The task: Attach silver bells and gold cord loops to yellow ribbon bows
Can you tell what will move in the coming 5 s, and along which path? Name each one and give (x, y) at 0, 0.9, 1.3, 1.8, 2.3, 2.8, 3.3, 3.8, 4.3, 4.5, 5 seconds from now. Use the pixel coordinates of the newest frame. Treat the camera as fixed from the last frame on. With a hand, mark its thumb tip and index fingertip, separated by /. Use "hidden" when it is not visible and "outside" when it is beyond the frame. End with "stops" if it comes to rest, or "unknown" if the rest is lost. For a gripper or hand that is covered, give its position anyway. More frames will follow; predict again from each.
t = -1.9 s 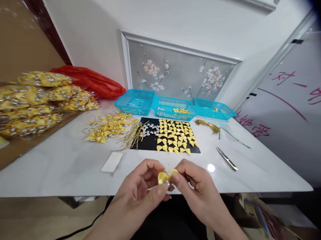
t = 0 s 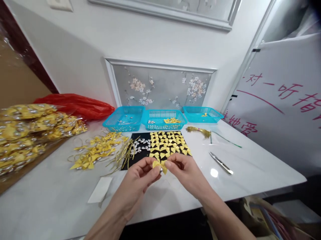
yellow ribbon bow with silver bells: (160, 166) (151, 170) (151, 179) (164, 189) (163, 186) (155, 184) (151, 183) (151, 180) stops
gold cord loop: hidden hidden hidden hidden hidden hidden hidden (127, 162) (141, 169) (153, 179) (166, 188)
left hand: (163, 164)/(160, 164) (151, 170)/(148, 168) (153, 179)/(149, 176) (163, 188)/(163, 180) (166, 182)/(167, 183) (155, 181)/(155, 192) (149, 182)/(156, 178) (126, 173)/(134, 170) (131, 170)/(135, 170) (149, 185)/(154, 188) (165, 187)/(166, 198)
right hand: (166, 161)/(169, 169) (234, 141)/(231, 140) (241, 154)/(243, 150) (174, 180)/(168, 181) (169, 181)/(170, 192) (163, 177)/(163, 185) (161, 174)/(159, 180) (193, 163)/(187, 161) (169, 173)/(165, 181) (158, 173)/(152, 189) (170, 180)/(158, 165)

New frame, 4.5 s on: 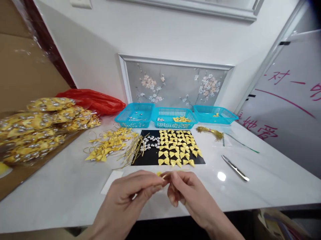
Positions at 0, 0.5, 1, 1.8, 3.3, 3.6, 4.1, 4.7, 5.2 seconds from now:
yellow ribbon bow with silver bells: (159, 175) (159, 175) (159, 175) (159, 175) (159, 175) (159, 175) (159, 175) (159, 175) (165, 181)
gold cord loop: (165, 177) (177, 187) (175, 188) (175, 190) (176, 194) (176, 193) (175, 192) (184, 187) (178, 192)
left hand: (161, 182)/(166, 186) (176, 186)/(177, 198) (178, 193)/(174, 209) (178, 193)/(178, 198) (176, 191)/(176, 189) (172, 188)/(176, 195) (171, 187)/(175, 196) (155, 171)/(157, 169) (163, 171)/(162, 179)
right hand: (170, 170)/(163, 186) (180, 179)/(169, 162) (182, 181)/(169, 167) (180, 183)/(168, 170) (183, 187)/(176, 194) (182, 186)/(177, 194) (180, 185)/(174, 191) (188, 178)/(185, 189) (182, 184)/(179, 193)

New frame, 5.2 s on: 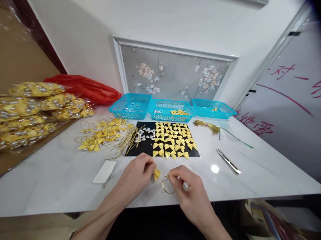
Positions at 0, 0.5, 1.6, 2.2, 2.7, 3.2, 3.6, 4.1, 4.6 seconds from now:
yellow ribbon bow with silver bells: (156, 173) (158, 172) (159, 177) (159, 178) (158, 178) (158, 182) (161, 178) (163, 174) (163, 176)
gold cord loop: (168, 184) (161, 186) (164, 189) (166, 188) (172, 188) (170, 194) (166, 190) (166, 188) (165, 187)
left hand: (155, 163)/(154, 170) (158, 170)/(160, 174) (157, 174)/(162, 174) (158, 180)/(164, 174) (154, 176)/(164, 176) (164, 183)/(168, 177) (162, 178)/(166, 180) (163, 176)/(163, 175) (162, 178)/(165, 178)
right hand: (173, 176)/(170, 184) (169, 176)/(160, 184) (173, 181)/(160, 183) (176, 182)/(161, 181) (180, 179)/(168, 181) (177, 182)/(165, 186) (177, 180)/(165, 182) (175, 178)/(166, 178) (175, 175)/(169, 182)

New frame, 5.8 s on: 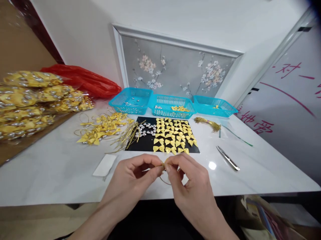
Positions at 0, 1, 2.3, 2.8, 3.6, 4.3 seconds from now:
left hand: (164, 166)/(164, 167) (162, 168)/(163, 174) (160, 171)/(162, 174) (160, 171)/(161, 174) (157, 172)/(161, 173) (158, 169)/(158, 169)
right hand: (171, 165)/(165, 174) (170, 167)/(166, 174) (170, 166)/(166, 173) (168, 166)/(163, 174) (170, 167)/(164, 176) (177, 163)/(168, 161)

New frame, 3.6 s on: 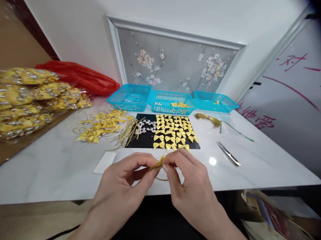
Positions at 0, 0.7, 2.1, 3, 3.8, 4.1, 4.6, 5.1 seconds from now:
yellow ribbon bow with silver bells: (159, 163) (160, 162) (157, 164) (158, 165) (157, 168) (157, 169) stops
gold cord loop: (161, 175) (163, 173) (154, 173) (157, 172) (156, 173) stops
left hand: (156, 169)/(160, 169) (157, 166)/(157, 166) (157, 162)/(152, 161) (158, 164)/(155, 164) (158, 168)/(154, 168) (158, 170)/(153, 168) (158, 171)/(153, 171) (159, 172)/(155, 172)
right hand: (170, 164)/(163, 172) (177, 160)/(168, 158) (173, 174)/(160, 178) (175, 171)/(163, 166) (173, 168)/(160, 170) (173, 170)/(160, 172) stops

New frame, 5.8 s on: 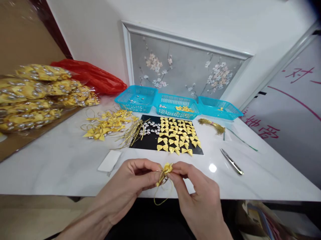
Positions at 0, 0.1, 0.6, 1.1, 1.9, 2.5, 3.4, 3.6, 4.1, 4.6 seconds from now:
yellow ribbon bow with silver bells: (165, 173) (165, 173) (162, 161) (158, 158) (155, 159) (152, 159) (150, 158) (149, 158) (152, 163) (144, 159)
gold cord loop: (162, 179) (162, 179) (164, 174) (162, 163) (159, 168) (157, 165) (155, 165) (154, 164) (157, 173) (149, 166)
left hand: (168, 174)/(163, 174) (167, 173)/(163, 174) (162, 164)/(161, 164) (149, 165)/(157, 168) (151, 166)/(153, 166) (143, 168)/(151, 170) (143, 166)/(149, 167) (141, 165)/(148, 168) (146, 169)/(150, 172) (144, 163)/(141, 162)
right hand: (175, 172)/(172, 171) (175, 173)/(170, 174) (171, 177)/(166, 178) (162, 169)/(164, 183) (165, 180)/(161, 176) (153, 177)/(155, 191) (161, 192)/(151, 191) (156, 187)/(153, 183) (157, 196)/(145, 195) unknown

